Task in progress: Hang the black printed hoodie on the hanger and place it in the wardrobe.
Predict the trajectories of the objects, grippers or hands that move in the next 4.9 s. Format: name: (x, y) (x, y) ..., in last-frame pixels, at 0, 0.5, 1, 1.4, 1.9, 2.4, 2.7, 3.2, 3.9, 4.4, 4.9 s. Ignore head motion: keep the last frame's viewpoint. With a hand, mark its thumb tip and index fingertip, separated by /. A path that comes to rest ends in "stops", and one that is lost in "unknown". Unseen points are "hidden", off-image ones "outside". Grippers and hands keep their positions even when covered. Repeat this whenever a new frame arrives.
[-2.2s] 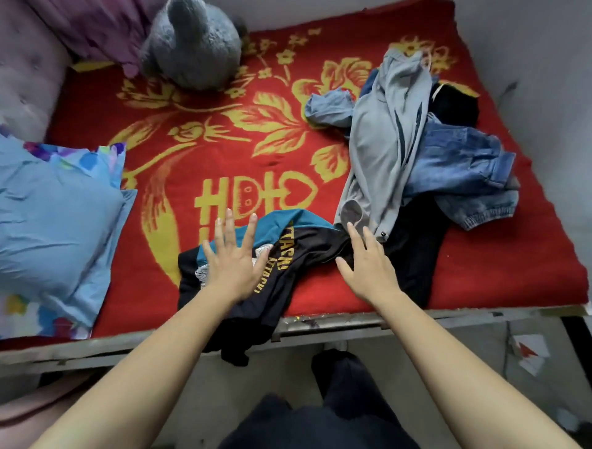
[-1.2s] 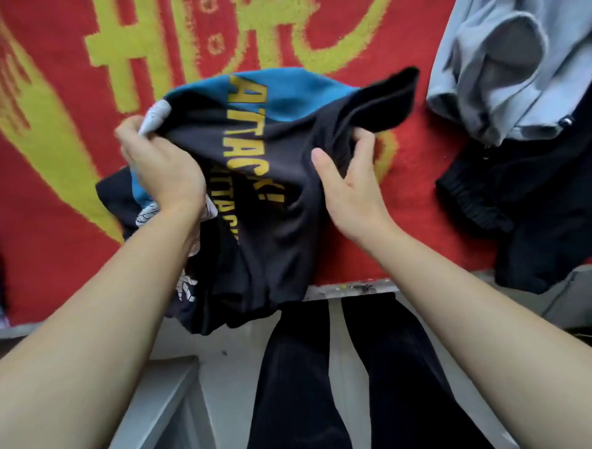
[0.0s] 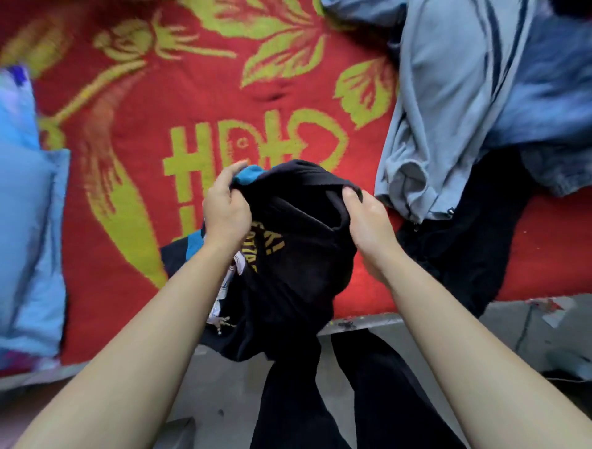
black printed hoodie with teal sleeve: (282, 259) (283, 220) (172, 291) outside outside outside outside hidden hidden hidden hidden
left hand: (232, 199)/(246, 166) outside unknown

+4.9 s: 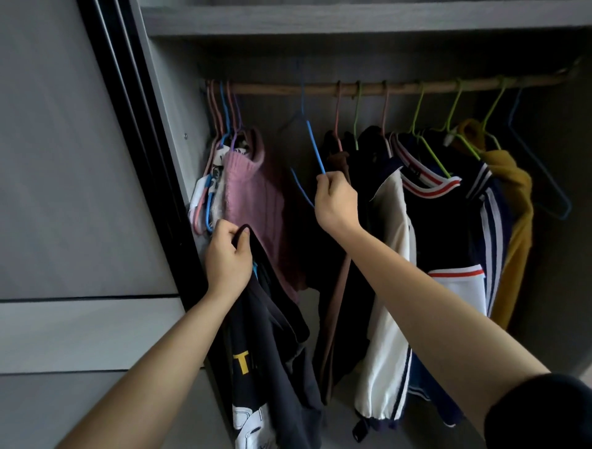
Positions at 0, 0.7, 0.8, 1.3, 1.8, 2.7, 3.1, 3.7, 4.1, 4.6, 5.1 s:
black printed hoodie with teal sleeve: (271, 352) (293, 363) (302, 365) (316, 395) (308, 389) (325, 374) (333, 385) (333, 353) (332, 358) (341, 356) (366, 353)
light blue wire hanger: (309, 148) (330, 249) (332, 260) (381, 334) (409, 340) (386, 319) (385, 287) (362, 273) (359, 265) (343, 254) (346, 245)
left hand: (244, 229)/(239, 237) (292, 229)/(287, 192) (303, 234)/(309, 219) (329, 289)/(327, 271) (302, 281)/(295, 289) (339, 273)/(338, 266) (333, 239)/(316, 257) (355, 227)/(348, 236) (351, 220)/(341, 233) (327, 228)/(319, 250) (328, 226)/(321, 250)
right hand: (324, 174)/(320, 181) (392, 295)/(411, 323) (402, 299)/(419, 328) (378, 298)/(382, 320) (412, 310)/(404, 326) (391, 277)/(381, 300) (422, 277)/(418, 297) (384, 324)/(388, 312) (378, 362)/(375, 360) (425, 367)/(425, 354) (487, 329)/(495, 325)

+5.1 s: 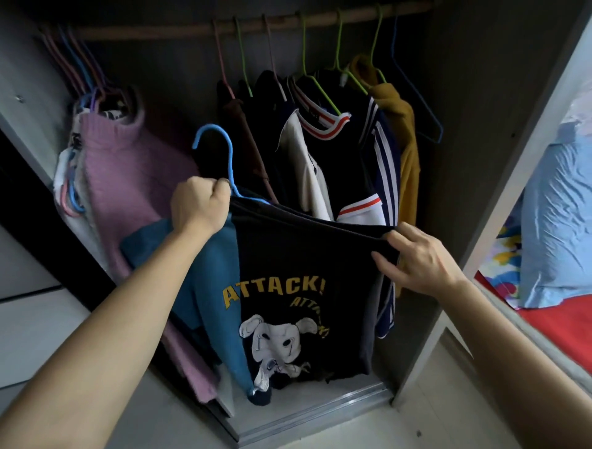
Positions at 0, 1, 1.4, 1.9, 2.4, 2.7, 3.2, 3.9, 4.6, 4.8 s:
black printed hoodie with teal sleeve: (282, 296) (302, 290) (294, 288) (291, 276) (257, 263) (237, 229) (213, 206) (207, 221) stops
light blue wire hanger: (240, 198) (311, 171) (289, 168) (276, 141) (226, 94) (195, 78) (187, 99) (188, 107) stops
left hand: (220, 182)/(217, 208) (237, 164)/(231, 198) (231, 155)/(223, 187) (219, 173)/(219, 164) (167, 141)/(159, 144) (155, 129)/(146, 110) (144, 90)/(124, 32) (143, 98)/(133, 75) (313, 158)/(310, 128) (442, 187)/(432, 150)
right hand: (376, 250)/(384, 245) (353, 184)/(354, 191) (335, 180)/(339, 186) (316, 153)/(318, 166) (256, 102)/(245, 103) (208, 82)/(205, 94) (188, 109)/(194, 114) (205, 99)/(211, 107) (403, 181)/(412, 169) (539, 236)/(550, 215)

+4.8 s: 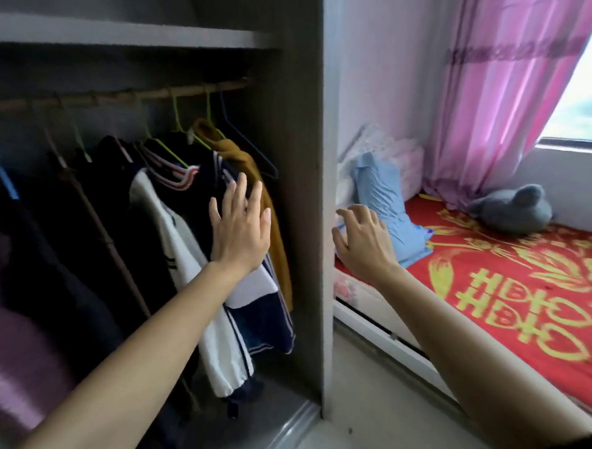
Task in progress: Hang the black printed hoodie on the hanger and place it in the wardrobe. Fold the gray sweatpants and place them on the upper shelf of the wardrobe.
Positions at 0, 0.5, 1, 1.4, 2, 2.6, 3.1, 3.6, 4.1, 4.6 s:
gray sweatpants: hidden outside outside outside outside outside (579, 326) (573, 339) (572, 331) (582, 345)
left hand: (266, 209)/(256, 185) (535, 256)/(528, 228) outside outside outside outside (502, 324)/(492, 317) (553, 310)/(546, 310) (537, 325)/(524, 324) outside
right hand: (335, 228)/(339, 213) outside outside outside outside outside (579, 347)/(578, 352) outside (587, 347)/outside outside

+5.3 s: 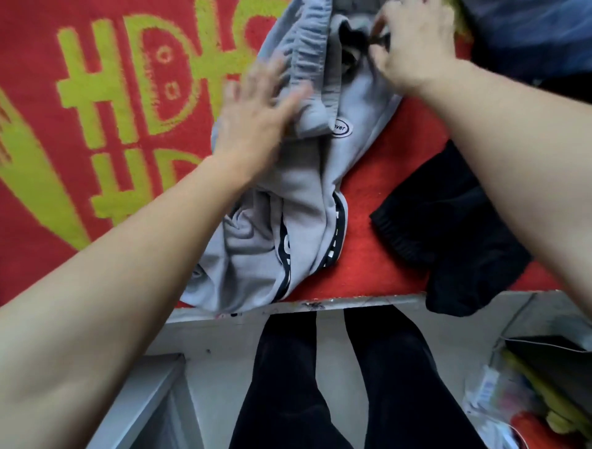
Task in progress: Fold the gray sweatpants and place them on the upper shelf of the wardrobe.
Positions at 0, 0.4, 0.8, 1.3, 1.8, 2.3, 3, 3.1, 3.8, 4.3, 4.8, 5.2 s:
gray sweatpants: (301, 162) (300, 169) (283, 185) (275, 203) hidden hidden hidden hidden hidden (91, 224) (228, 224) (233, 217)
left hand: (270, 124)/(301, 76) (303, 138)/(296, 127) (273, 197)/(261, 172) outside unknown
right hand: (375, 45)/(387, 25) (389, 85)/(406, 40) (386, 104)/(378, 77) unknown

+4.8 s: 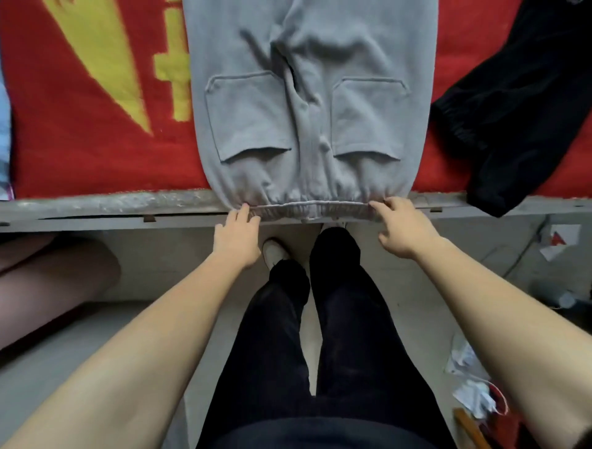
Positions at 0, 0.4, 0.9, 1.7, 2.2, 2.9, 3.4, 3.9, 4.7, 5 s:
gray sweatpants: (310, 79) (314, 74) (314, 74) (298, 30) (250, 53) (257, 64) (259, 48) outside outside (247, 0)
left hand: (250, 241)/(254, 216) (303, 171)/(301, 137) (376, 155)/(365, 154) (313, 178)/(315, 166) (201, 191)/(201, 185) (229, 199)/(230, 191) (217, 161)/(198, 149) outside outside (175, 8)/(173, 8)
right hand: (383, 232)/(374, 204) (401, 143)/(401, 115) (439, 69)/(450, 56) (384, 5)/(375, 4) (201, 56)/(201, 32) (310, 146)/(314, 158) (312, 115)/(327, 106) outside outside outside

